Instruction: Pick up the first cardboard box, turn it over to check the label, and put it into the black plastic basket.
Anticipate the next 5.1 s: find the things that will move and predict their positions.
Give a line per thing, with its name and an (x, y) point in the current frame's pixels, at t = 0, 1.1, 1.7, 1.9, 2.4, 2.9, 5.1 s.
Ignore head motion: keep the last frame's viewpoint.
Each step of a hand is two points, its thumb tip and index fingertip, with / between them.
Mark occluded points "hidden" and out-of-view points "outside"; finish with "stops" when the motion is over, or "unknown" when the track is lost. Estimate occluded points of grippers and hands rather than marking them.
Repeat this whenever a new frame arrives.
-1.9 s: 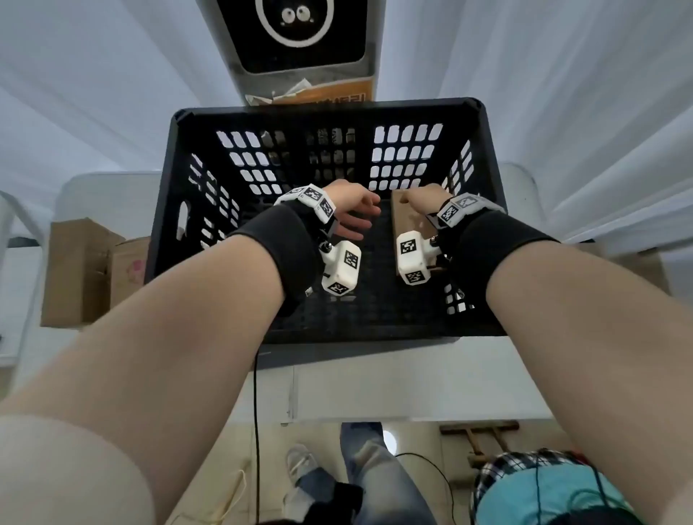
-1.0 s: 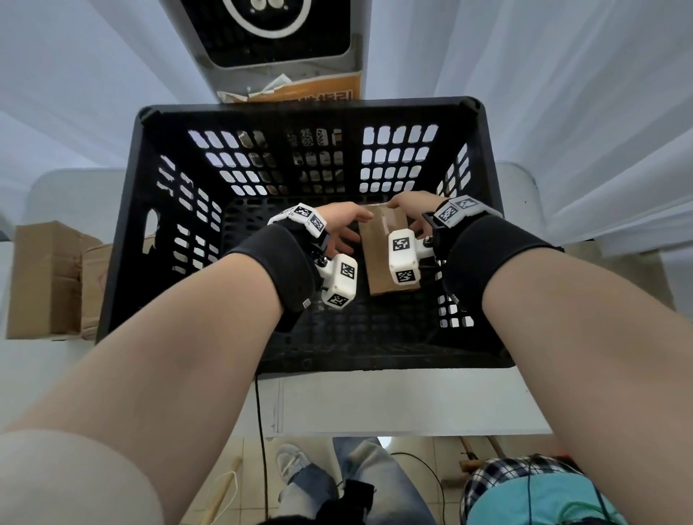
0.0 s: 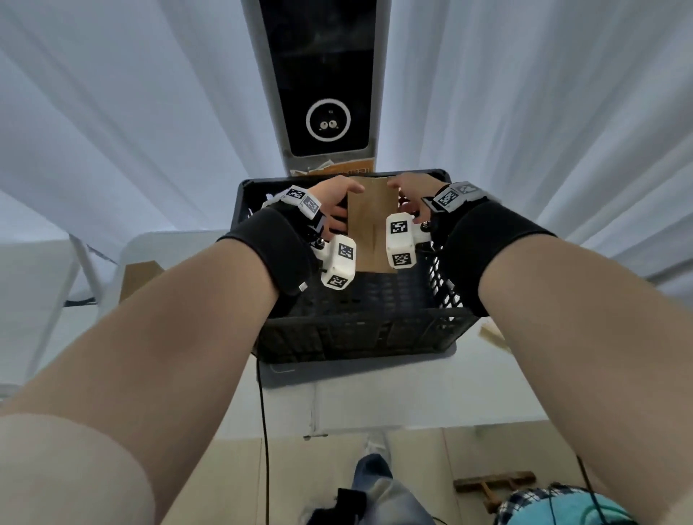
small cardboard box labeled 1001: (372, 223) outside outside outside outside (363, 19) (397, 255)
left hand: (366, 192)/(348, 202) outside outside outside outside (322, 8)/(330, 9) (384, 235)/(381, 250)
right hand: (387, 196)/(386, 197) outside outside outside outside (398, 49)/(401, 33) (404, 231)/(408, 233)

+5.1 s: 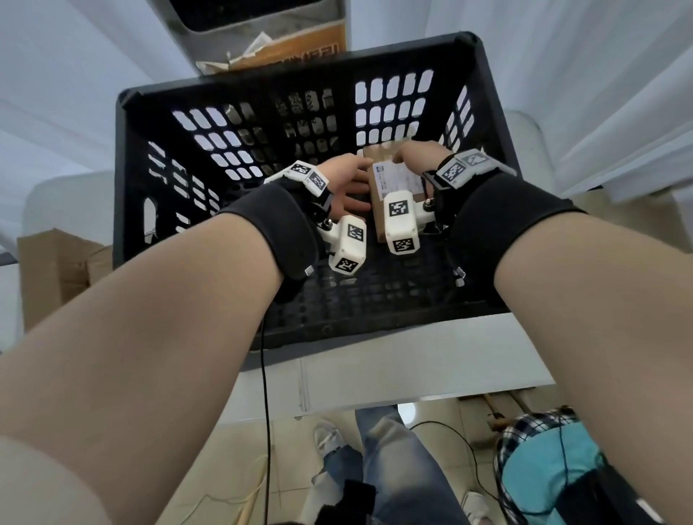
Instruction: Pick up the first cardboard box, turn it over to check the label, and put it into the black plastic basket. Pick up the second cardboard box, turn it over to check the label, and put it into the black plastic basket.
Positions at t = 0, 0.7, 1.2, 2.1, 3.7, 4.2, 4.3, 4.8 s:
wide cardboard box with pink stamp: (130, 317) (130, 317) (130, 317) (130, 317) (105, 293) (102, 277) (89, 265) outside
left hand: (373, 166)/(370, 185) (289, 143)/(302, 160) (28, 156)/(120, 177) unknown
right hand: (404, 156)/(410, 156) (331, 147)/(323, 152) (105, 176)/(134, 174) unknown

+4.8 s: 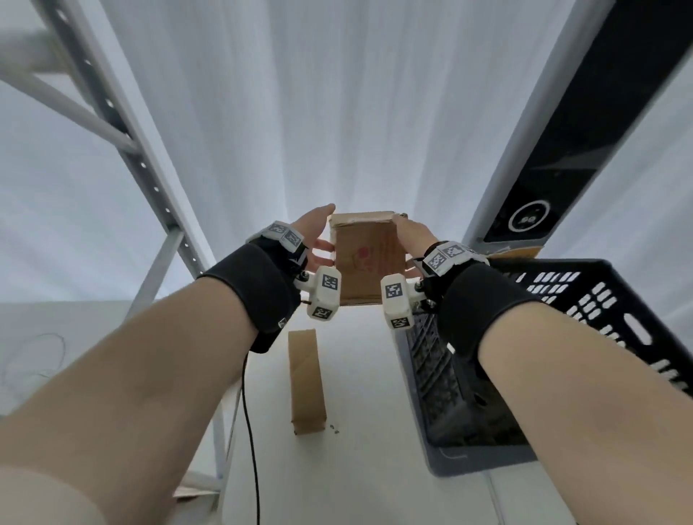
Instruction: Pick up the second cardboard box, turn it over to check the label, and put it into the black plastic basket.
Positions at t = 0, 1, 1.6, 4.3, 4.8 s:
wide cardboard box with pink stamp: (368, 258) (473, 107) outside hidden hidden
left hand: (337, 208)/(330, 227) outside/(436, 46) outside/(633, 103) unknown
right hand: (395, 219)/(394, 234) (539, 61)/(501, 81) outside unknown

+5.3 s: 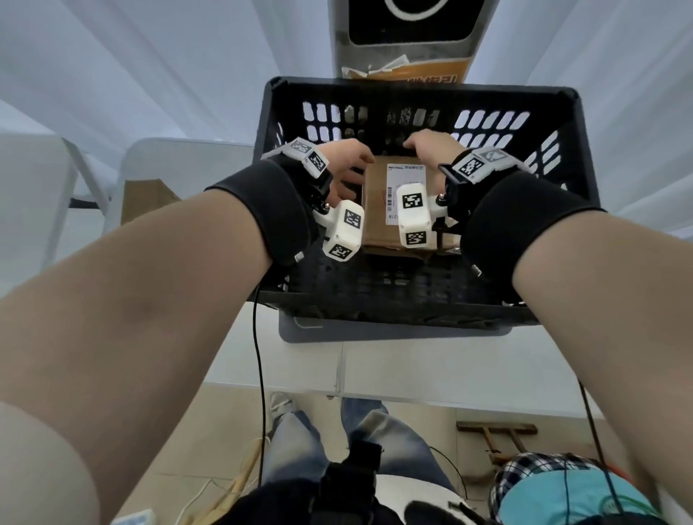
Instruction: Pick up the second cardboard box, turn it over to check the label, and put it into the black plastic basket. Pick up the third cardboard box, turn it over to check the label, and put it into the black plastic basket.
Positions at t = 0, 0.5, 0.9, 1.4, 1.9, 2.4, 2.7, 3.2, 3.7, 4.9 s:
long narrow cardboard box: (146, 201) (146, 201) (146, 201) (146, 201) (146, 230) (127, 172) (99, 70) outside hidden hidden
left hand: (374, 163)/(363, 170) (264, 114)/(277, 124) (76, 117)/(115, 129) (59, 201)/(75, 198) (94, 223)/(112, 225) (45, 158)/(82, 166) outside/(19, 51) unknown
right hand: (421, 148)/(416, 139) (293, 84)/(290, 88) (114, 97)/(124, 88) (107, 204)/(135, 207) (105, 221)/(132, 226) (56, 164)/(95, 169) outside/(33, 55) unknown

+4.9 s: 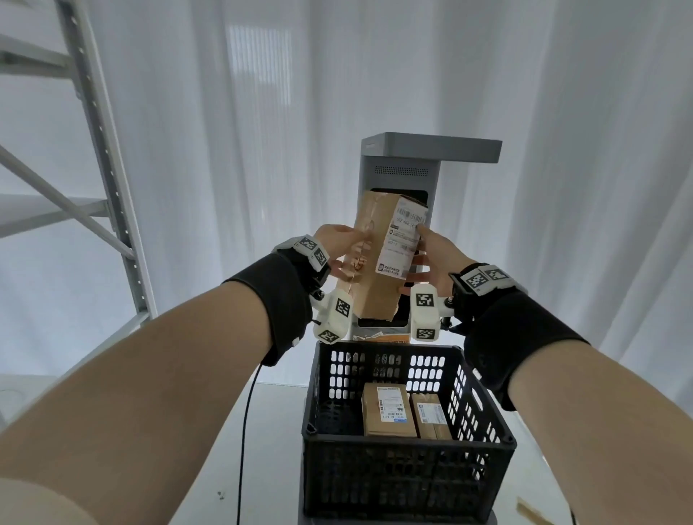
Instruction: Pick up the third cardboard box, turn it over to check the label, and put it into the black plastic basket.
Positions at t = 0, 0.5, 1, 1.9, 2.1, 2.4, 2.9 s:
long narrow cardboard box: (386, 254) (364, 249) (350, 267) (350, 367) (349, 380) (349, 390) (351, 396)
left hand: (372, 235)/(362, 239) (373, 241)/(361, 243) (335, 223)/(340, 253) (339, 338)/(343, 361) (341, 356)/(342, 376) (347, 368)/(349, 376) (348, 373)/(341, 390)
right hand: (417, 224)/(401, 243) (382, 234)/(378, 240) (371, 246)/(363, 257) (363, 347)/(359, 354) (361, 367)/(354, 372) (357, 376)/(351, 387) (356, 382)/(354, 397)

